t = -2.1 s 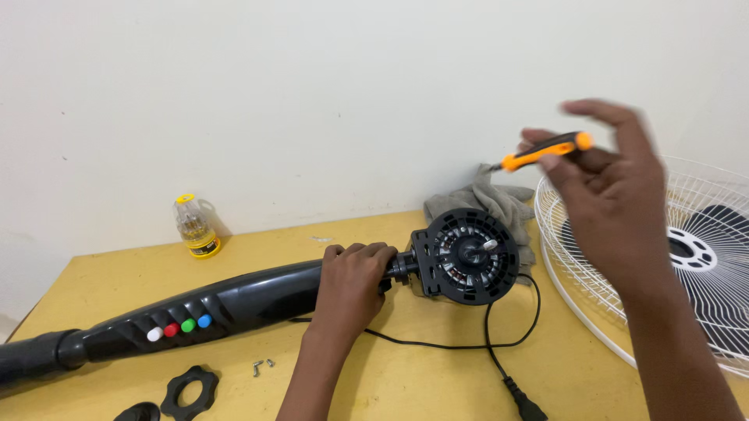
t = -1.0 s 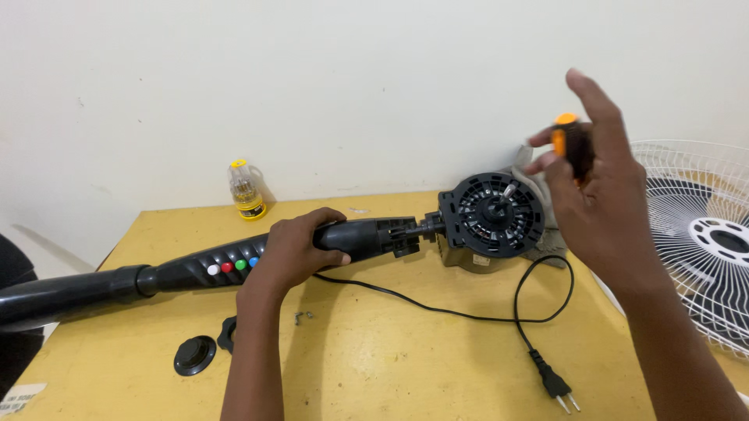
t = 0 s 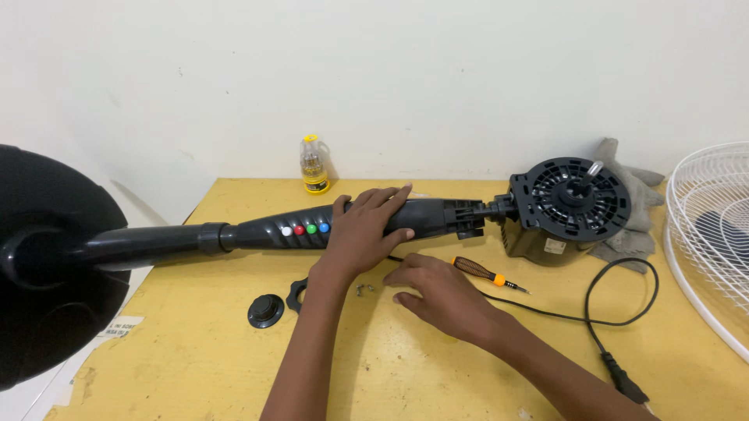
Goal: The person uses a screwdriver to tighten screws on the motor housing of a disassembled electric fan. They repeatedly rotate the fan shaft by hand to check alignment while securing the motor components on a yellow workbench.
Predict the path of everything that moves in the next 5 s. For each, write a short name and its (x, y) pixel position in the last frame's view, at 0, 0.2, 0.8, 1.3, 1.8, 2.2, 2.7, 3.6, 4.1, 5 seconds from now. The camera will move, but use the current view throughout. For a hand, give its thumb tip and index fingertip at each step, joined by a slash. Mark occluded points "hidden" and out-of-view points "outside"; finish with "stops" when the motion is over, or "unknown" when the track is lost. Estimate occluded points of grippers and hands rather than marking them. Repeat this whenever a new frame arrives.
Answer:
small silver screw: (360, 287) (360, 287) (362, 285) hidden hidden hidden hidden (602, 202) (599, 199) (589, 202)
left hand: (410, 236)/(406, 187) (410, 236)/(406, 186) (410, 236)/(407, 186) (408, 233)/(397, 186) (437, 229)/(448, 191) (505, 272)/(488, 212) (512, 260)/(493, 202) (504, 253)/(511, 186) (508, 253)/(510, 189) (518, 258)/(504, 191)
right hand: (398, 301)/(391, 284) (373, 292)/(369, 282) (367, 286)/(368, 283) (446, 238)/(441, 222) (595, 163)/(588, 170) (577, 167)/(570, 176) (582, 163)/(577, 168) (599, 212)/(599, 209) (595, 208)/(597, 207) (590, 207)/(591, 204)

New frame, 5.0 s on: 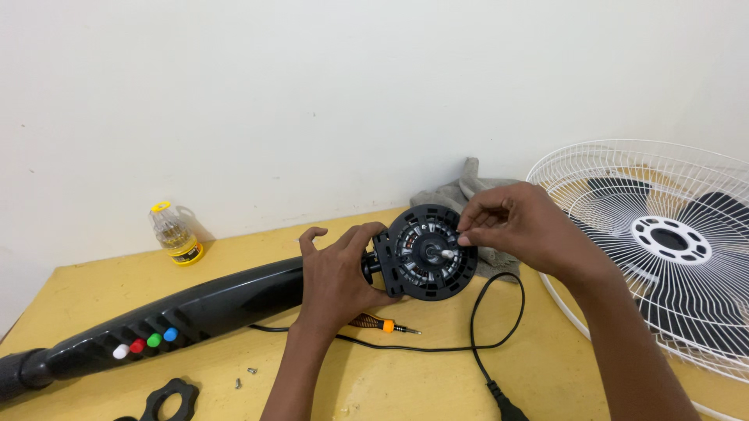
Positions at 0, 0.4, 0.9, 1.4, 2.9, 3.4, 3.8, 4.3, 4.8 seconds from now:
orange and black screwdriver: (379, 324) (379, 324) (379, 324) (379, 324) (379, 324) (369, 323) (431, 305) (488, 194) (484, 191)
left hand: (409, 300)/(383, 234) (409, 300)/(384, 232) (409, 302)/(383, 231) (408, 300)/(383, 231) (409, 298)/(382, 226) (408, 295)/(379, 208) stops
right hand: (462, 239)/(463, 235) (466, 251)/(465, 248) (453, 250)/(455, 242) (451, 251)/(467, 242) (458, 259)/(454, 256) (393, 339)/(371, 313) (464, 324)/(463, 305) (478, 211)/(489, 175) (476, 208)/(482, 171)

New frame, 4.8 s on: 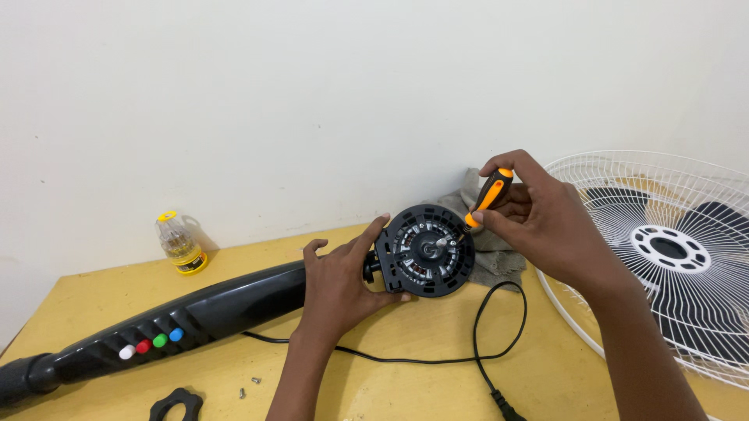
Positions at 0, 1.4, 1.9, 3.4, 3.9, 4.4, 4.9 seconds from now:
orange and black screwdriver: (487, 200) (485, 201) (483, 202) (470, 207) (467, 207) (462, 210) (467, 207)
right hand: (479, 217)/(485, 180) (475, 215)/(484, 179) (471, 217)/(482, 183) (453, 226)/(471, 190) (461, 216)/(454, 163) (455, 212)/(452, 175) (452, 215)/(469, 185)

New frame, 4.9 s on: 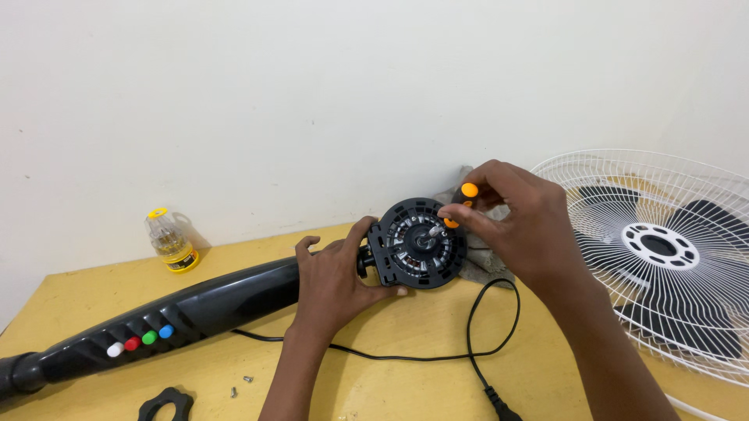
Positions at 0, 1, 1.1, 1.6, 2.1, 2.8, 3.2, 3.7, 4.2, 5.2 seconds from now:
left hand: (415, 299)/(373, 223) (412, 296)/(373, 218) (412, 295)/(372, 218) (411, 296)/(373, 217) (411, 294)/(372, 215) (413, 295)/(372, 209) stops
right hand: (446, 212)/(463, 181) (450, 204)/(449, 158) (462, 196)/(453, 154) (459, 201)/(457, 164) (463, 207)/(443, 174) (451, 207)/(432, 174) (453, 208)/(434, 179) (460, 205)/(447, 174) (445, 214)/(448, 178) (455, 199)/(459, 188)

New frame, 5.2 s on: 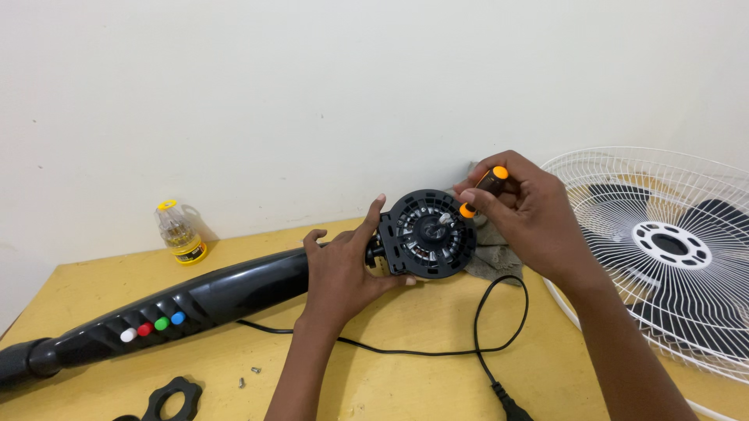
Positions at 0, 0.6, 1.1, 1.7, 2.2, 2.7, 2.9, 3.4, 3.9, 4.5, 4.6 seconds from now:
orange and black screwdriver: (482, 193) (472, 197) (469, 199) (461, 202) (469, 198) (492, 175) (519, 165) (498, 219) stops
left hand: (422, 289)/(381, 199) (422, 289)/(381, 198) (422, 289)/(380, 200) (423, 287)/(380, 197) (425, 287)/(380, 197) (424, 288)/(380, 198) (424, 288)/(380, 199) (399, 289)/(378, 198) (364, 264)/(360, 235) (365, 263)/(366, 224) (366, 262)/(366, 220)
right hand: (466, 193)/(471, 183) (456, 205)/(456, 184) (475, 208)/(462, 178) (449, 218)/(441, 172) (463, 210)/(454, 165) (499, 180)/(490, 155) (497, 192)/(478, 188) (461, 220)/(453, 204) (460, 216)/(448, 198) stops

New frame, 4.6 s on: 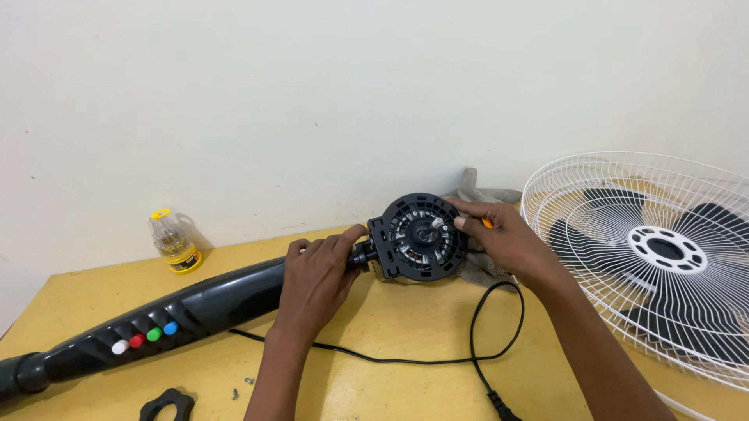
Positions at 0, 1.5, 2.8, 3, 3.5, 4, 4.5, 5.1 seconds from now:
orange and black screwdriver: (488, 223) (483, 245) (506, 207) (497, 185) (479, 191) (473, 192) (459, 200) (454, 202)
left hand: (360, 268)/(359, 227) (381, 272)/(362, 232) (380, 285)/(365, 225) (380, 284)/(364, 237) (381, 282)/(361, 251) stops
right hand: (454, 220)/(442, 203) (443, 234)/(442, 205) (486, 207)/(474, 159) (490, 190)/(493, 145) (471, 197)/(478, 169) (467, 200)/(470, 171) (448, 217)/(449, 186) (448, 215)/(437, 168)

